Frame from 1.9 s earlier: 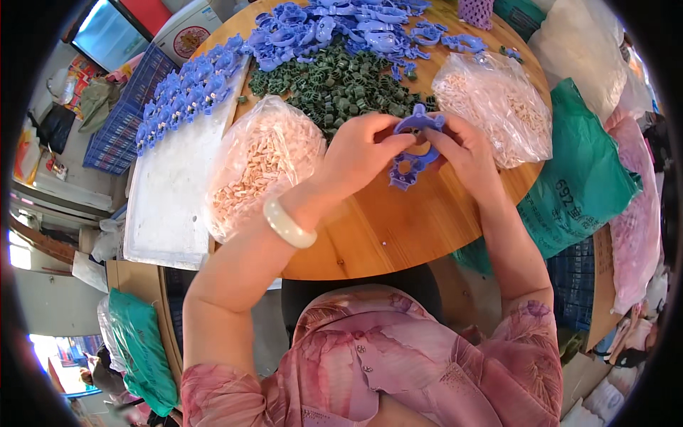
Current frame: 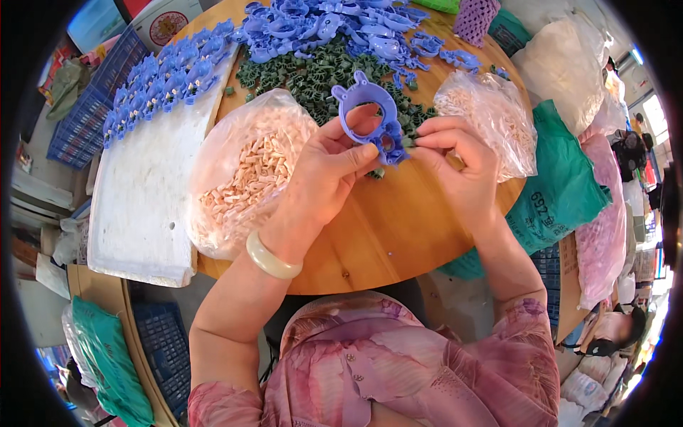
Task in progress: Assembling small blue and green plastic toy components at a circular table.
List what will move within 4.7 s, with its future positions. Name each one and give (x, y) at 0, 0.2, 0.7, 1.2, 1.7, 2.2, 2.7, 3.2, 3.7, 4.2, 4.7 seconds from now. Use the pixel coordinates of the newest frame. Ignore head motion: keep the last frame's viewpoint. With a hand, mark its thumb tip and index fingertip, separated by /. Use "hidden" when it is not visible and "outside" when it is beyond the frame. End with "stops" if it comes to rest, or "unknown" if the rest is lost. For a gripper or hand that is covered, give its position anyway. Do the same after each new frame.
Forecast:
blue bear-shaped toy shell: (371, 121) (378, 120) (382, 122) (385, 123) (391, 121) (389, 121) (391, 171) (390, 134) (397, 145) stops
small dark green plastic piece: (409, 142) (399, 147) (397, 147) (395, 152) hidden hidden hidden (400, 158) (402, 162) (404, 166) (406, 169)
small peach plastic peg: hidden hidden hidden hidden hidden hidden (301, 149) (413, 162) (399, 172) stops
left hand: (375, 145)/(374, 108) (383, 155)/(375, 106) (386, 162)/(376, 107) (382, 153)/(380, 111) (378, 144)/(391, 131) (357, 143)/(372, 134) (372, 133)/(377, 128) (388, 164)/(390, 113) (400, 182)/(397, 123) (403, 188)/(397, 124) (396, 183)/(399, 134)
right hand: (417, 149)/(423, 144) (404, 154)/(413, 146) (405, 162)/(409, 154) (408, 166)/(405, 153) (390, 152)/(385, 143) (287, 170)/(280, 164) (323, 148)/(299, 146) (430, 167)/(424, 151) (415, 175)/(417, 167) (406, 180)/(411, 174) (509, 117)/(507, 109)

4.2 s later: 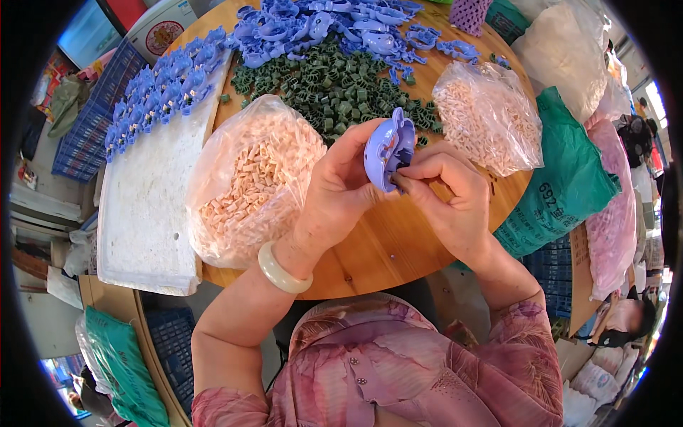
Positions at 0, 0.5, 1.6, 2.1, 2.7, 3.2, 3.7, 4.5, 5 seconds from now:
blue bear-shaped toy shell: (390, 152) (392, 149) (381, 142) (386, 139) (389, 143) (385, 140) (388, 143) (393, 149) (405, 161)
small dark green plastic piece: (399, 167) (401, 171) (393, 167) (397, 162) (398, 166) (398, 163) (397, 167) (399, 182) (399, 191)
small peach plastic peg: (395, 180) (396, 177) (384, 170) (390, 168) (394, 170) (392, 167) (393, 171) (391, 180) (391, 185)
small peach plastic peg: hidden hidden (510, 114) (435, 140) (409, 158) (408, 163) (402, 152) (403, 162) (411, 189)
left hand: (399, 191)/(390, 124) (391, 186)/(392, 134) (379, 175)/(380, 123) (387, 175)/(383, 121) (392, 180)/(385, 120) (390, 177)/(385, 126) (392, 179)/(383, 118) (396, 190)/(389, 123) (388, 175)/(408, 146)
right hand: (403, 181)/(407, 176) (510, 107)/(507, 99) (517, 109)/(511, 101) (454, 140)/(449, 130) (424, 159)/(422, 149) (420, 169)/(415, 155) (418, 160)/(420, 153) (415, 166)/(415, 161) (431, 141)/(421, 123)

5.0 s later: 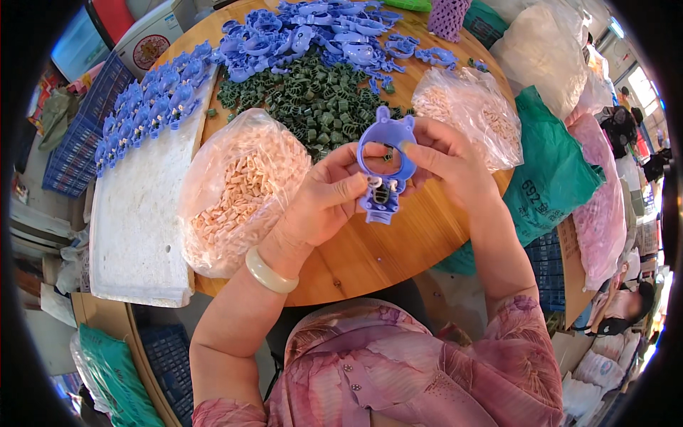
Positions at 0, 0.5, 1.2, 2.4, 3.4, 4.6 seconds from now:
blue bear-shaped toy shell: (385, 165) (394, 130) (377, 158) (350, 119) (346, 132) (357, 140)
small dark green plastic piece: (381, 194) hidden hidden (327, 133) (325, 144) (337, 149)
small blue plastic toy part: hidden hidden hidden hidden (390, 87) (389, 114)
left hand: (369, 179)/(388, 150) (385, 205)/(408, 165) (357, 173)/(371, 148) (310, 131)/(317, 108) (307, 141)/(315, 120) (324, 143)/(331, 122)
right hand: (409, 144)/(400, 128) (417, 133)/(406, 126) (384, 148)/(398, 155) (389, 150)/(387, 137) (393, 89)/(389, 83) (397, 125)/(391, 104)

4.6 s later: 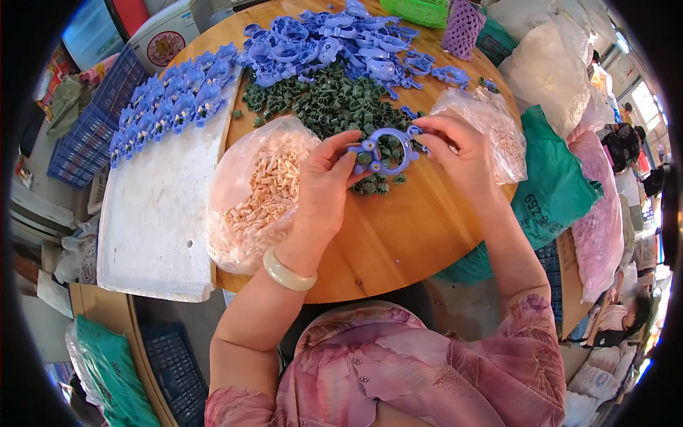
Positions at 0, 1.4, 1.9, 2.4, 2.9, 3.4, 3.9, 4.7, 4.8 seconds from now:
blue bear-shaped toy shell: (383, 152) (391, 178) (394, 179) (393, 182) (393, 185) (390, 189) (389, 187) (386, 178) (384, 176)
small dark green plastic piece: (364, 159) (376, 177) (377, 176) (376, 178) (377, 180) (377, 183) (377, 183) (374, 179) (371, 177)
small blue plastic toy part: (414, 130) (371, 145) (395, 156) (386, 162) (388, 166) (386, 171) (388, 171) (390, 164) (388, 161)
left hand: (353, 152)/(359, 134) (369, 166)/(380, 156) (367, 163)/(377, 152) (367, 165)/(376, 154) (368, 167)/(375, 156) (369, 171)/(374, 155) (371, 171)/(374, 155) (367, 169)/(369, 152) (366, 166)/(368, 150)
right hand: (420, 140)/(416, 122) (381, 150)/(374, 140) (408, 163)/(396, 152) (406, 166)/(394, 158) (404, 171)/(393, 163) (403, 174)/(393, 163) (402, 177)/(395, 166) (400, 96)/(398, 89) (405, 97)/(401, 90)

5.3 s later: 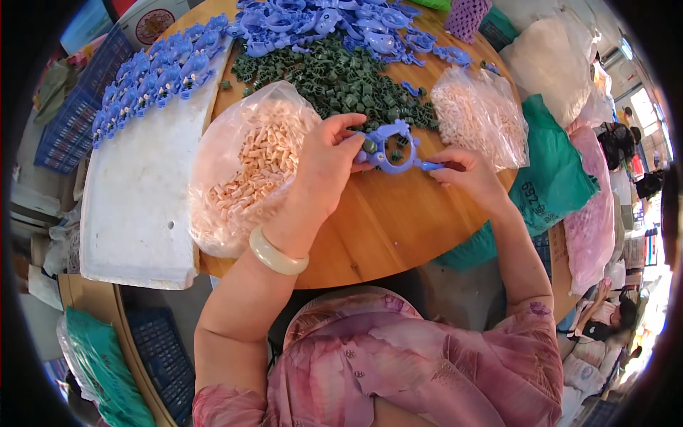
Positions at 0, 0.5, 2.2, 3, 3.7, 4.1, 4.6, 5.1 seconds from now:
blue bear-shaped toy shell: (387, 148) (385, 145) (390, 147) (400, 144) (277, 32) (43, 170) (65, 168) (67, 164)
small blue plastic toy part: (431, 167) (435, 157) (384, 161) hidden hidden hidden hidden hidden
left hand: (360, 135)/(365, 121) (359, 135)/(362, 120) (364, 138)/(367, 122) (381, 140)/(387, 115) (231, 79)/(223, 41) (74, 170)/(64, 167) (94, 174)/(83, 166) (97, 172)/(84, 162)
right hand: (435, 173)/(426, 164) (438, 169)/(435, 157) (400, 170)/(393, 152) (419, 156)/(422, 129) (442, 144)/(439, 128) (435, 148)/(432, 142) (435, 149)/(429, 143) (429, 151)/(424, 147)

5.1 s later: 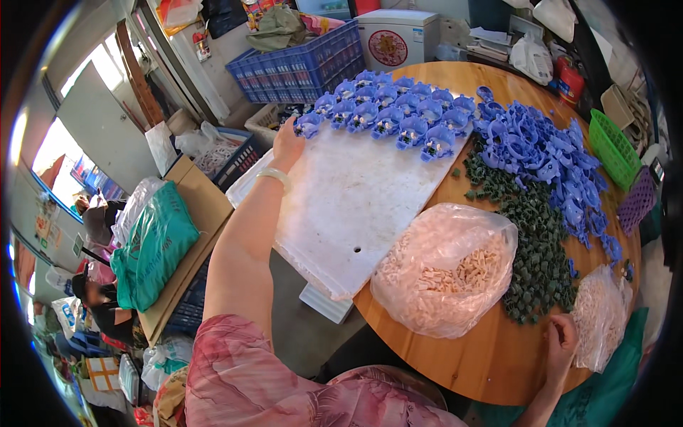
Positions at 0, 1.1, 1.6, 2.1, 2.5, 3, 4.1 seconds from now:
blue bear-shaped toy shell: (308, 126) (328, 137) stops
blue bear-shaped toy shell: hidden hidden (578, 219) (572, 211) (584, 261) (559, 341) (551, 303)
left hand: (300, 136)/(292, 118) (304, 136)/(296, 119) (381, 178)/(396, 156) (500, 337)/(525, 329) (534, 306)/(549, 287) (553, 320)/(557, 319) (539, 293)/(546, 289)
right hand: (553, 324)/(552, 320) (549, 329)/(549, 324) (572, 291)/(572, 284) (567, 223)/(576, 212) (589, 267)/(586, 256) (577, 314)/(574, 296) (549, 343)/(554, 330)

